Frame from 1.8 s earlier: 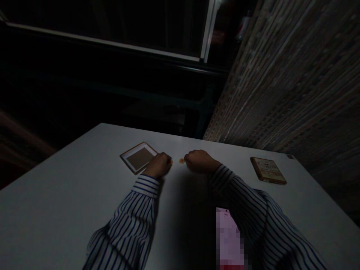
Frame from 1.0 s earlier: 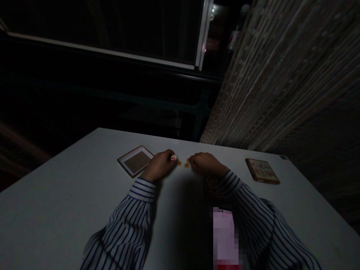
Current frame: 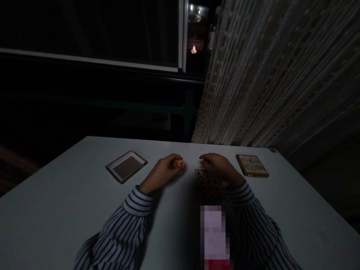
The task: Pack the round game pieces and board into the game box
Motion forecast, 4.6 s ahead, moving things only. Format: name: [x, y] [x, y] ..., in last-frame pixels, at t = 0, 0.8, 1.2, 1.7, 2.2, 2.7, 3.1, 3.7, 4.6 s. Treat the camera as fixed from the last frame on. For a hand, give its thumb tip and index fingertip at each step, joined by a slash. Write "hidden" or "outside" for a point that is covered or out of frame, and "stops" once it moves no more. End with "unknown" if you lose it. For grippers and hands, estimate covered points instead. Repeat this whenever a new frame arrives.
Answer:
round wooden game piece: [180, 163] [195, 159] [195, 161] [196, 162] [198, 164] [199, 165] [200, 164] stops
left hand: [185, 165]/[184, 161] [199, 161]/[196, 158] [199, 162]/[198, 161] [200, 162]/[200, 162] [200, 163]/[202, 161] [200, 163]/[199, 163] [199, 162]/[199, 162] [201, 161]/[198, 159] [201, 161]/[198, 159]

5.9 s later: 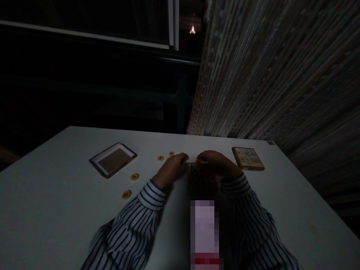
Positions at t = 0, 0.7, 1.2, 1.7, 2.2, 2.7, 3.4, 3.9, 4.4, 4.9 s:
right hand: [201, 165]/[198, 160] [199, 169]/[200, 169] [199, 170]/[200, 170] [200, 170]/[200, 169] [199, 171]/[200, 171] [199, 172]/[200, 172] [199, 171]/[199, 170] [200, 171]/[199, 171] [203, 168]/[200, 167] [216, 162]/[212, 160]

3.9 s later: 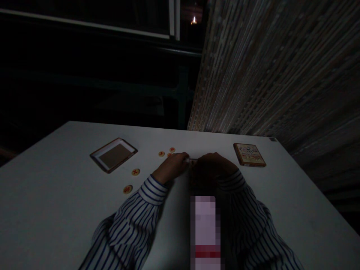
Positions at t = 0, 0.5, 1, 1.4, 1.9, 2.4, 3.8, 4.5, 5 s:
left hand: [186, 162]/[190, 158] [186, 163]/[190, 159] [188, 164]/[192, 160] [191, 165]/[195, 166] [191, 165]/[195, 166] [189, 165]/[194, 165] [173, 155]/[173, 154] [171, 155]/[169, 157] [171, 154]/[168, 157]
right hand: [201, 167]/[200, 167] [204, 164]/[201, 163] [217, 159]/[213, 156] [216, 159]/[214, 161] [216, 160]/[214, 162] [215, 158]/[214, 160] [191, 148]/[192, 150] [193, 151]/[192, 151] [193, 152]/[193, 152]

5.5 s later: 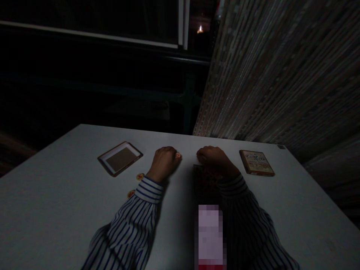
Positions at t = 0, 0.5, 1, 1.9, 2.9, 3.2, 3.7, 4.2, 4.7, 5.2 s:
round wooden game piece: [178, 155] [185, 154] [195, 159] [196, 157] [196, 155] [197, 155] [196, 156] [197, 156] [199, 160] hidden
left hand: [180, 155]/[177, 157] [188, 155]/[187, 153] [197, 161]/[198, 158] [199, 160]/[197, 156] [195, 156]/[195, 153] [196, 157]/[196, 157] [196, 155]/[195, 152] [198, 155]/[198, 154] [192, 159]/[192, 154] [188, 171]/[191, 165]
right hand: [200, 156]/[199, 156] [200, 155]/[198, 155] [205, 152]/[202, 152] [200, 157]/[197, 156] [202, 157]/[197, 153] [202, 157]/[197, 155] [200, 156]/[195, 155] [196, 159]/[194, 154] [199, 163]/[197, 159] [199, 169]/[200, 170]

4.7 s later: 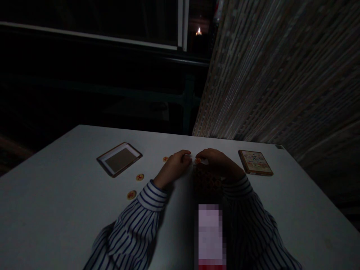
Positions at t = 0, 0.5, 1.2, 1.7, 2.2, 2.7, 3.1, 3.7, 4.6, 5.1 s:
left hand: [191, 159]/[192, 154] [188, 171]/[191, 166] [188, 172]/[190, 171] [187, 173]/[190, 170] unknown
right hand: [198, 163]/[196, 159] [198, 170]/[199, 170] [198, 172]/[199, 172] [198, 171]/[199, 171] [199, 171]/[199, 172] [199, 171]/[199, 171] [199, 171]/[199, 171] [200, 169]/[201, 169] [197, 161]/[195, 160] [197, 161]/[194, 159]

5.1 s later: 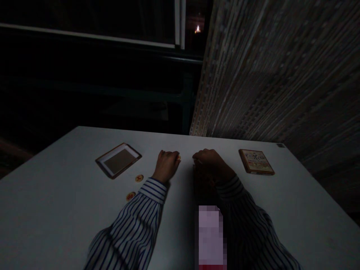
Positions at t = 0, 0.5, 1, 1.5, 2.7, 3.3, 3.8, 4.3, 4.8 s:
round wooden game piece: [178, 157] [178, 152] [179, 148] [180, 149] [188, 155] [190, 155] [191, 156] [193, 158] hidden
left hand: [179, 159]/[180, 155] [180, 153]/[180, 148] [184, 150]/[181, 145] [187, 152]/[184, 145] [188, 153]/[188, 151] [189, 153]/[190, 153] [190, 154]/[192, 153] [191, 157]/[192, 156] [189, 162]/[192, 163]
right hand: [196, 161]/[193, 159] [196, 161]/[193, 158] [196, 159]/[193, 156] [196, 156]/[193, 155] [193, 158]/[189, 153] [190, 160]/[188, 153] [191, 159]/[190, 154] [194, 161]/[192, 157] [199, 165]/[199, 165]

